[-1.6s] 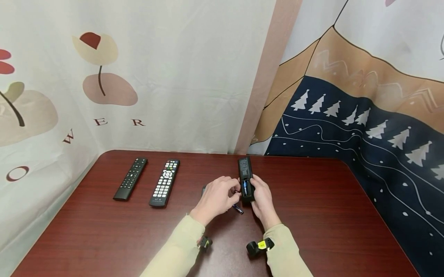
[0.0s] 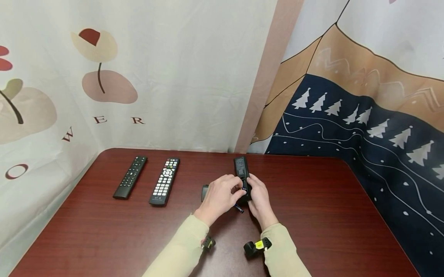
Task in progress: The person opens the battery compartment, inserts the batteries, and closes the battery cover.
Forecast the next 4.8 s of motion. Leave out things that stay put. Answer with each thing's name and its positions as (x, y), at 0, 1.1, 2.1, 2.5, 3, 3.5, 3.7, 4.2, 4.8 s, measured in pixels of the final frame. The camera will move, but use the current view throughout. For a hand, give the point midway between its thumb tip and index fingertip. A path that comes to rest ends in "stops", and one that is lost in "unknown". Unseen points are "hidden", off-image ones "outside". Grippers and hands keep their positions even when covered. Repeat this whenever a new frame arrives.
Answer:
left hand: (237, 192) (239, 201) (237, 194) stops

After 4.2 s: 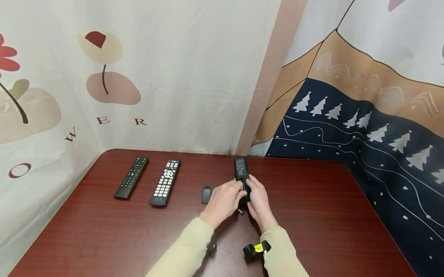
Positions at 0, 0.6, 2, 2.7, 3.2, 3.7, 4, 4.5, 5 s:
small black battery cover: (206, 195) (206, 195) hidden hidden hidden hidden (211, 186) (214, 184) (219, 183)
left hand: (238, 194) (236, 194) (222, 186) (209, 188) (206, 191) (206, 191) (207, 188) (210, 184) (217, 181)

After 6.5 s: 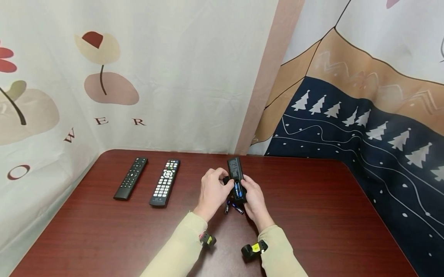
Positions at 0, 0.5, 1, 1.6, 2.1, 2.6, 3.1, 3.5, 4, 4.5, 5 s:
small black remote control: (237, 179) (237, 179) (237, 179) (237, 179) (238, 179) (238, 179) (240, 179) (240, 179) (242, 179) (243, 179) (248, 179)
small black battery cover: (227, 182) (231, 184) (234, 186) (237, 189) (238, 190) (240, 189) (241, 190) (243, 189) (243, 189) (244, 190) hidden
left hand: (225, 179) (228, 180) (231, 181) (231, 182) (232, 183) (233, 182) (234, 182) (235, 182) (236, 184) (231, 182) (219, 179)
right hand: (233, 178) (231, 178) (231, 178) (232, 177) (233, 177) (234, 176) (234, 176) (235, 174) (236, 175) (239, 175) (243, 175)

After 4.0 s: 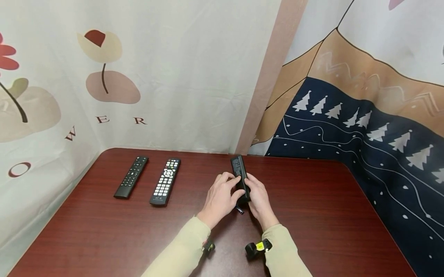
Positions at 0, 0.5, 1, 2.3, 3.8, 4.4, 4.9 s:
small black remote control: (242, 178) (244, 179) (248, 179) (265, 179) (281, 184) (287, 186) (288, 187)
left hand: (236, 183) (231, 182) (219, 179) (186, 172) (145, 168) (133, 170) (129, 172)
right hand: (237, 175) (239, 175) (244, 175) (260, 179) (275, 184) (280, 186) (281, 187)

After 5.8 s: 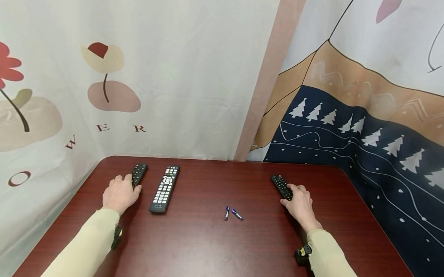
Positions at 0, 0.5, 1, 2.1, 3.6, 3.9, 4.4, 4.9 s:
long black remote control: (133, 182) (133, 182) (135, 180) (155, 168) (181, 168) (185, 169) (192, 170) (199, 171)
wide black battery cover: hidden hidden hidden hidden hidden (182, 186) (191, 187) (199, 188)
left hand: (126, 182) (125, 183) (127, 179) (147, 168) (175, 163) (179, 163) (187, 165) (193, 165)
right hand: (279, 194) (280, 192) (279, 190) (270, 186) (251, 186) (247, 188) (238, 191) (228, 193)

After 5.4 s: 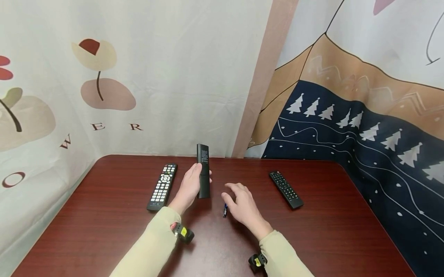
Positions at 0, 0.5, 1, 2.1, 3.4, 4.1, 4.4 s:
wide black battery cover: (205, 187) (209, 187) (213, 186) (214, 189) (215, 188) (220, 186) (225, 185)
right hand: (218, 190) (211, 190) (208, 191) (208, 192) (209, 192) (214, 193) (219, 192)

